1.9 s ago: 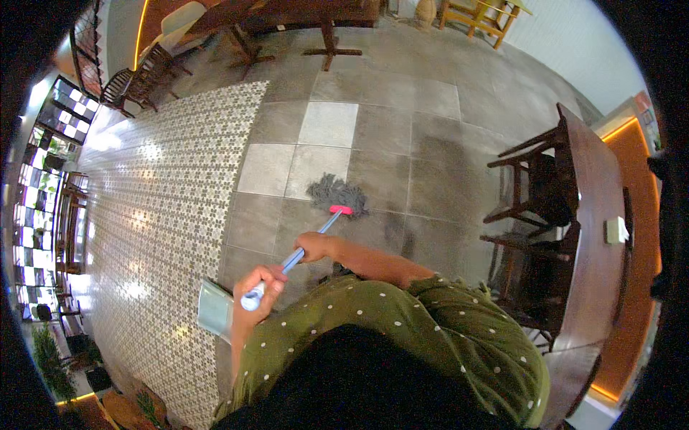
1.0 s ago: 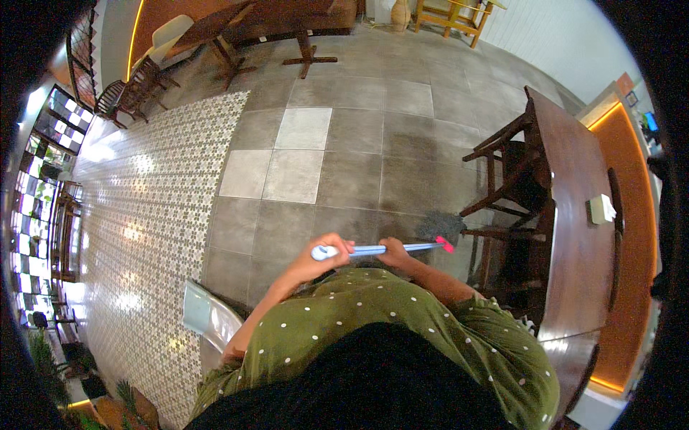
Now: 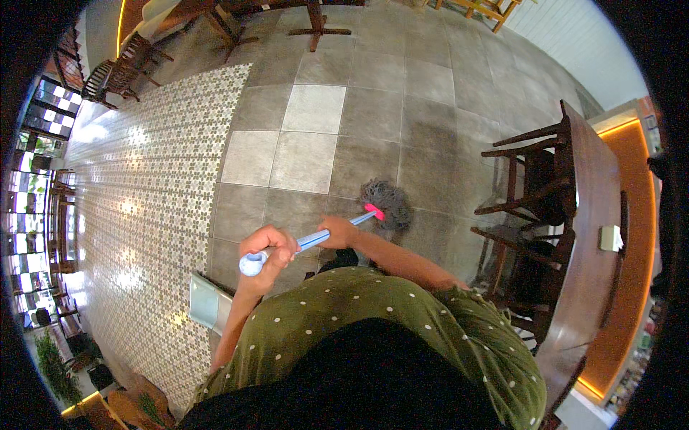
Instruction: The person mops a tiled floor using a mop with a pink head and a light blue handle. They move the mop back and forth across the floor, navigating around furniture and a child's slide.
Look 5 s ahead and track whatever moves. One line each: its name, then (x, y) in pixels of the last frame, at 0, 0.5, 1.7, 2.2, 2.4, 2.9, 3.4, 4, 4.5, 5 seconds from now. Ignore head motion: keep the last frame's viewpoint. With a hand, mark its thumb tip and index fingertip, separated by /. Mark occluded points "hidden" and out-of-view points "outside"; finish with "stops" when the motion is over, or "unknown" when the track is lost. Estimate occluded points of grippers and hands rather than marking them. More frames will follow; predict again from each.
mop with pink head and light blue handle: (353, 221) (374, 216) (353, 122) (357, 111) (349, 131) (334, 199) (421, 219) (431, 218) (315, 160) (300, 189)
left hand: (285, 253)/(283, 255) (323, 209)/(316, 208) (338, 147)/(321, 143) (338, 116)/(322, 115) (338, 155)/(324, 152) (274, 214)/(270, 218) (390, 251)/(386, 247) (396, 251)/(393, 246) (267, 215)/(265, 211) (268, 246)/(266, 240)
right hand: (316, 245)/(321, 237) (345, 225)/(353, 226) (326, 161)/(331, 157) (332, 150)/(339, 147) (325, 171)/(336, 167) (310, 235)/(317, 230) (389, 244)/(390, 237) (393, 237)/(399, 235) (293, 196)/(300, 191) (290, 234)/(287, 225)

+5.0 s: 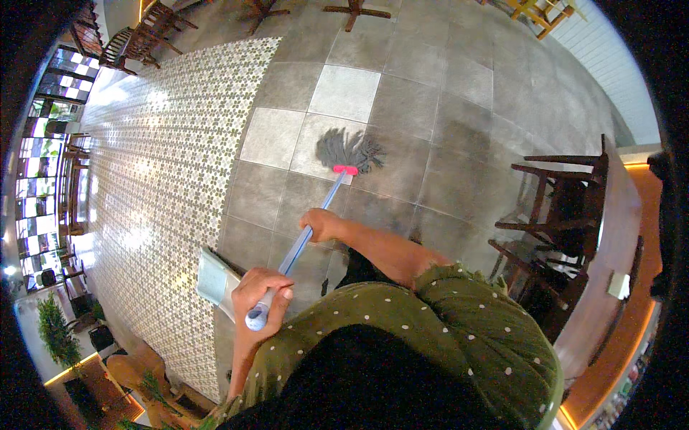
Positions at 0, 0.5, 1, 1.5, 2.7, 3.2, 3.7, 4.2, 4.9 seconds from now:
mop with pink head and light blue handle: (325, 204) (445, 262) (480, 282) (423, 266) (374, 264) (448, 309) (445, 309) (426, 317) (260, 262)
left hand: (289, 288)/(287, 283) (411, 335)/(408, 330) (462, 340)/(460, 335) (372, 319)/(366, 315) (296, 346)/(300, 333) (447, 360)/(442, 351) (427, 343)/(426, 334) (380, 346)/(370, 344) (273, 345)/(257, 344)
right hand: (308, 239)/(306, 230) (399, 274)/(403, 267) (437, 283)/(442, 274) (386, 265)/(394, 263) (338, 277)/(340, 269) (431, 296)/(434, 288) (436, 299)/(440, 292) (393, 288)/(398, 287) (269, 270)/(272, 261)

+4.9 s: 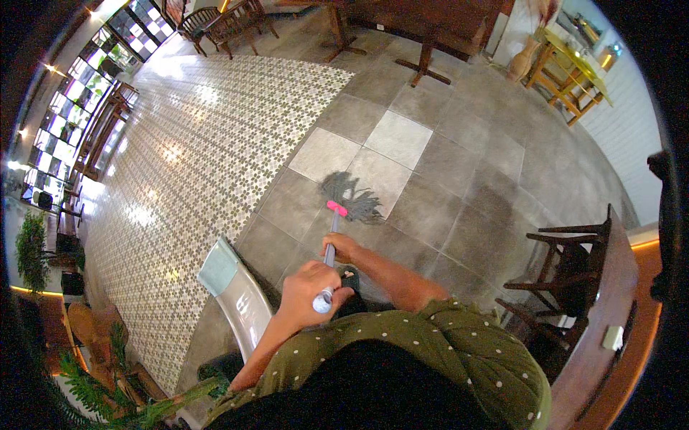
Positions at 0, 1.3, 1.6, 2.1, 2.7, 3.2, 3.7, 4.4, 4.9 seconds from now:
mop with pink head and light blue handle: (334, 230) (446, 275) (375, 245) (330, 201) (322, 85) (342, 12) (334, 19) (350, 27) (433, 62)
left hand: (351, 292)/(333, 289) (352, 303)/(350, 291) (327, 285)/(318, 274) (220, 271)/(215, 258) (234, 138)/(231, 120) outside/(290, 8) (325, 19)/(323, 17) (316, 7)/(318, 11) (399, 41)/(400, 42)
right hand: (318, 254)/(323, 248) (384, 278)/(390, 266) (331, 263)/(338, 251) (298, 226)/(306, 220) (290, 141)/(307, 135) (319, 56)/(324, 52) (321, 41)/(322, 38) (326, 44)/(329, 44) (409, 80)/(413, 80)

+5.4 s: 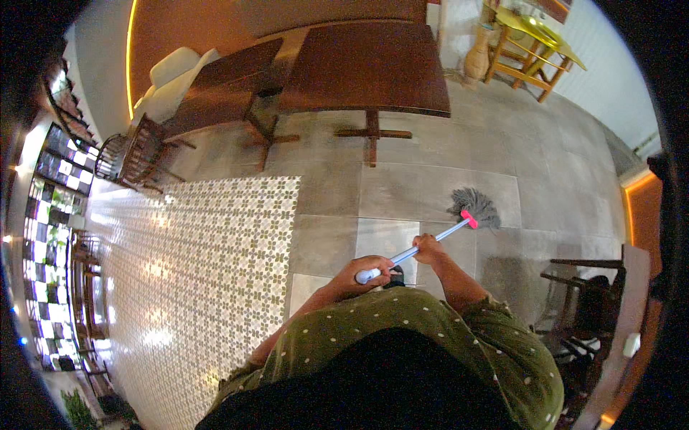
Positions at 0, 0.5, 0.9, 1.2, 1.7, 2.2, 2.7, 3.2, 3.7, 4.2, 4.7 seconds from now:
mop with pink head and light blue handle: (438, 238) (259, 274) (230, 280) (267, 302) (447, 340) (436, 356) (281, 378) (257, 373) (376, 417) outside outside
left hand: (386, 281)/(390, 269) (224, 335)/(217, 329) (216, 329)/(211, 326) (187, 339)/(194, 340) (391, 373)/(392, 366) (378, 397)/(378, 389) outside outside/(238, 428) outside outside outside
right hand: (412, 254)/(412, 248) (259, 297)/(253, 290) (236, 302)/(237, 297) (252, 322)/(260, 313) (415, 340)/(426, 332) (406, 345)/(412, 337) (273, 375)/(271, 368) (261, 377)/(261, 370) (351, 409)/(354, 399) (400, 414)/(404, 407) (368, 422)/(374, 416)

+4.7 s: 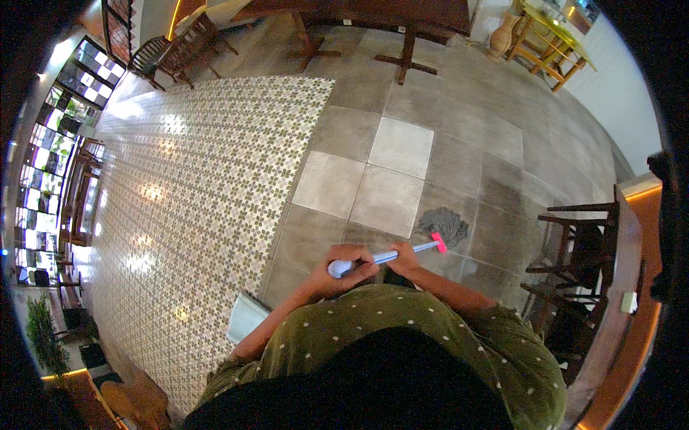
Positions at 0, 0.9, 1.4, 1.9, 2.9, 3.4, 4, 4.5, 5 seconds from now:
mop with pink head and light blue handle: (417, 248) (314, 251) (463, 314) (476, 326) (263, 285) (366, 332) (494, 369) (451, 362) (396, 333)
left hand: (372, 268)/(364, 266) (254, 297)/(247, 296) (424, 340)/(424, 335) (442, 353)/(443, 347) (241, 346)/(236, 343) (290, 382)/(288, 380) (467, 394)/(474, 385) (417, 405)/(414, 399) (373, 402)/(372, 399)
right hand: (378, 259)/(385, 254) (283, 273)/(285, 267) (419, 313)/(421, 308) (433, 325)/(442, 315) (265, 299)/(265, 290) (328, 328)/(331, 324) (464, 359)/(473, 350) (415, 347)/(414, 342) (355, 326)/(352, 322)

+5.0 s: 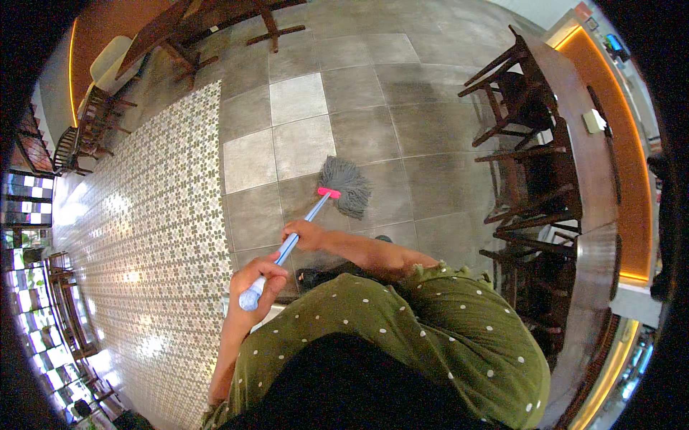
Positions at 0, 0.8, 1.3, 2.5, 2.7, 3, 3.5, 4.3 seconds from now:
mop with pink head and light blue handle: (309, 218) (196, 311) (212, 344) (234, 205) (232, 210) (230, 273) (262, 364) (250, 224)
left hand: (287, 280)/(283, 276) (188, 384)/(183, 381) (211, 381)/(221, 383) (250, 249)/(248, 244) (244, 251)/(247, 248) (248, 324)/(244, 320) (285, 397)/(292, 400) (253, 281)/(258, 282)
right hand: (290, 246)/(285, 242) (235, 316)/(228, 319) (252, 346)/(245, 343) (268, 219)/(263, 215) (263, 218)/(257, 216) (263, 274)/(256, 275) (298, 354)/(292, 355) (283, 242)/(277, 237)

